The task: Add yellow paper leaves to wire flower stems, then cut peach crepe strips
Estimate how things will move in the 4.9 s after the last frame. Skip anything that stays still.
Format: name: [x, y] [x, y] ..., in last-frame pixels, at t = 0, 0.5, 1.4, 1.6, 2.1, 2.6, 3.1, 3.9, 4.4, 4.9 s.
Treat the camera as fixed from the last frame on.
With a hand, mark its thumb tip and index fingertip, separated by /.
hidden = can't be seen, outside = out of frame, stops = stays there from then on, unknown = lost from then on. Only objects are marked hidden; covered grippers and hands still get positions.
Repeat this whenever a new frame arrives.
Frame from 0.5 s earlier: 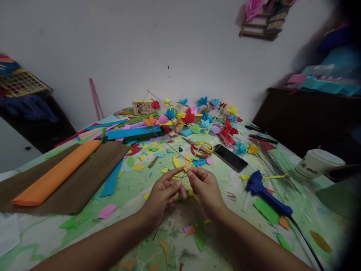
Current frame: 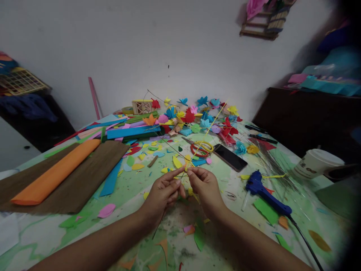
wire stem wrapped in yellow paper: [190, 165] [191, 165] [191, 165] [192, 164] [190, 149] [190, 138] [191, 136] [191, 138] [195, 133] [194, 132]
left hand: [183, 180]/[185, 166] [183, 180]/[186, 168] [183, 183]/[186, 169] [183, 182]/[183, 169] [194, 122]/[198, 133] [200, 125]/[202, 130] [201, 126]/[195, 134] [207, 122]/[196, 132] [205, 127]/[199, 129] [205, 127]/[193, 131]
right hand: [187, 170]/[185, 172] [189, 170]/[188, 176] [188, 171]/[188, 174] [189, 169]/[190, 172] [193, 142]/[194, 149] [192, 152]/[197, 159] [197, 151]/[194, 155] [191, 150]/[194, 156] [197, 143]/[194, 150] [199, 142]/[199, 151]

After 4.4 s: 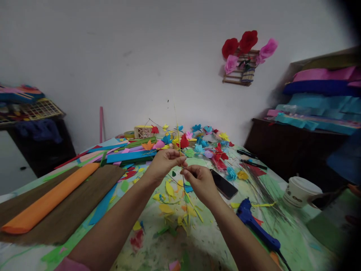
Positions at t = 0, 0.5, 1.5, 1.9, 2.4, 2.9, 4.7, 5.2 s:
wire stem wrapped in yellow paper: [182, 163] [180, 162] [184, 164] [183, 164] [184, 164] [182, 162] [194, 165] [192, 158]
right hand: [183, 171]/[181, 177] [184, 172]/[185, 179] [184, 169]/[184, 175] [184, 169]/[184, 175] [183, 169]/[184, 175] [183, 169]/[182, 174] [191, 163]/[193, 169] [192, 164]/[193, 168]

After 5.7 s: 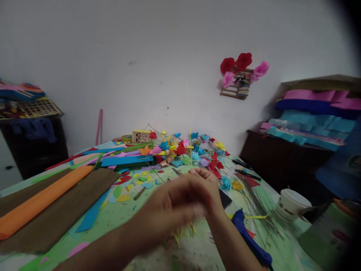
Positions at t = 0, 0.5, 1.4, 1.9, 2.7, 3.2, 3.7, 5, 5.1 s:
wire stem wrapped in yellow paper: [191, 157] [184, 163] [179, 166] [183, 168] [181, 167] [179, 168] [179, 167] stops
right hand: [190, 170]/[191, 175] [182, 174]/[183, 179] [178, 177]/[177, 183] [181, 175]/[181, 181] [183, 176]/[179, 181] [180, 177]/[177, 184] [181, 176]/[177, 181] [182, 175]/[183, 182] [181, 175]/[182, 182]

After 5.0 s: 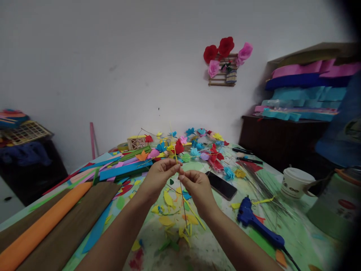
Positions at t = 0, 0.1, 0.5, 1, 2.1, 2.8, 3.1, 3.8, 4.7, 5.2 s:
left hand: [183, 166]/[182, 168] [182, 166]/[180, 169] [182, 166]/[175, 169] [184, 166]/[183, 162] [182, 165]/[177, 163] [182, 169]/[175, 167] [182, 169]/[175, 166] [186, 169]/[185, 171] [181, 171]/[178, 177] [184, 166]/[176, 179]

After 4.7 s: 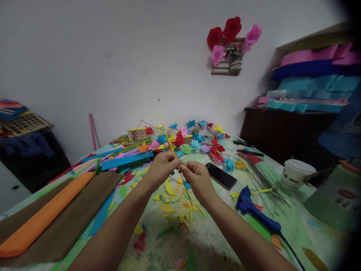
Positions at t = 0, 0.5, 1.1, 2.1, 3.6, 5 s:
wire stem wrapped in yellow paper: [176, 160] [172, 156] [174, 158] [179, 156] [178, 158] [190, 160]
blue hot glue gun: [255, 210] [255, 210] [255, 210] [255, 210] [251, 200] [214, 216]
left hand: [182, 161]/[179, 167] [185, 155]/[177, 168] [182, 153]/[171, 163] [187, 158]/[182, 166] [185, 162]/[181, 166] [198, 176]/[194, 181]
right hand: [180, 165]/[179, 174] [180, 165]/[179, 173] [179, 165]/[180, 173] [181, 164]/[181, 171] [257, 211]/[258, 207] [207, 222]/[219, 227]

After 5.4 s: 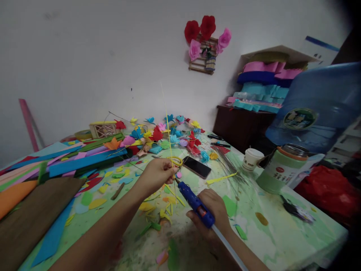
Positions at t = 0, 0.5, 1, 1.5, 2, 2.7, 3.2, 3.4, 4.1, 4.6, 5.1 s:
wire stem wrapped in yellow paper: [171, 155] [170, 156] [170, 156] [160, 151] [153, 148] [145, 146] [139, 146] [136, 145] [140, 147] [141, 142] [146, 146]
blue hot glue gun: [196, 204] [196, 205] [197, 204] [217, 186] [237, 192] stops
left hand: [179, 169]/[174, 175] [179, 168]/[175, 173] [178, 168]/[173, 173] [170, 158]/[164, 164] [165, 153]/[157, 159] [157, 146]/[147, 154] [152, 145]/[138, 155] [153, 143]/[135, 159] [153, 139]/[141, 157] [152, 141]/[153, 146] [153, 142]/[152, 150]
right hand: [188, 211]/[199, 214] [188, 211]/[200, 214] [189, 211]/[201, 214] [214, 190]/[221, 192] [204, 165]/[203, 168] [168, 155]/[173, 164] [167, 161]/[165, 170] [160, 163]/[160, 171] [155, 164]/[155, 172] [158, 155]/[161, 164] [159, 160]/[160, 169]

